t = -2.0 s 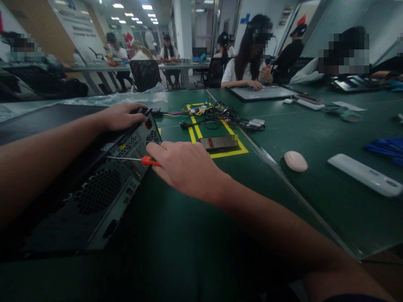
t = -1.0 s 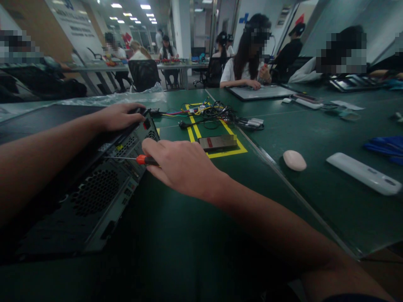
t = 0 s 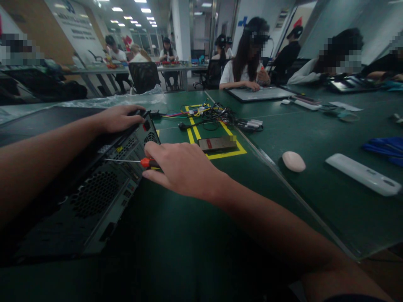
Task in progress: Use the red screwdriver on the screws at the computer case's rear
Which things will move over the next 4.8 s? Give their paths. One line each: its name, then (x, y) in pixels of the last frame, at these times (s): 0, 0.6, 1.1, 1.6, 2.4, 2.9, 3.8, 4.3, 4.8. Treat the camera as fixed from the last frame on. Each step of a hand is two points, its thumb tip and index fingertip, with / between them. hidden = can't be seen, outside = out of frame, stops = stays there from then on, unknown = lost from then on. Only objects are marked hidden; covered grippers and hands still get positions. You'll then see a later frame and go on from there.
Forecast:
right hand: (145, 166)/(149, 157) (155, 157)/(150, 153) (152, 161)/(154, 158) (143, 167)/(147, 161) (145, 155)/(156, 161) (157, 157)/(144, 150) (156, 154)/(153, 156) (148, 159)/(156, 168) (153, 156)/(144, 156)

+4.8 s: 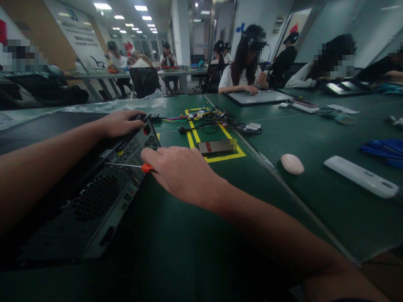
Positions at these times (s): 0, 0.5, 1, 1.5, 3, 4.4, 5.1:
right hand: (153, 160)/(144, 160) (150, 161)/(149, 164) (143, 167)/(151, 159) (153, 169)/(152, 160) (142, 166)/(153, 171) (151, 165)/(144, 163) (144, 160)/(156, 165)

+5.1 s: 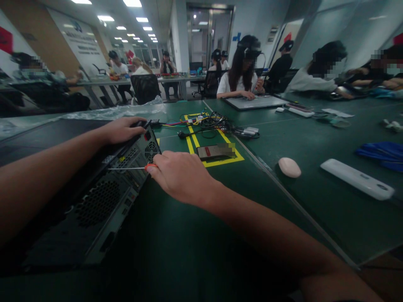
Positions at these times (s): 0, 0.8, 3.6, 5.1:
left hand: (146, 129)/(146, 121) (145, 124)/(146, 121) (109, 118)/(104, 102) (154, 129)/(159, 125)
right hand: (145, 166)/(156, 170) (154, 180)/(153, 172) (158, 171)/(146, 162) (157, 178)/(157, 172)

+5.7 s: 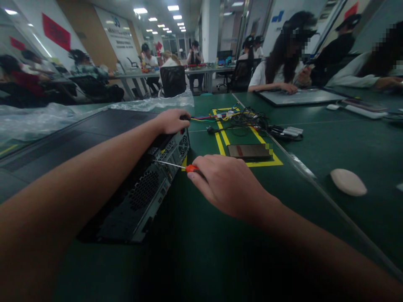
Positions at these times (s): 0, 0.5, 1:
right hand: (189, 173)/(197, 175) (194, 171)/(189, 167) (194, 169)/(188, 165)

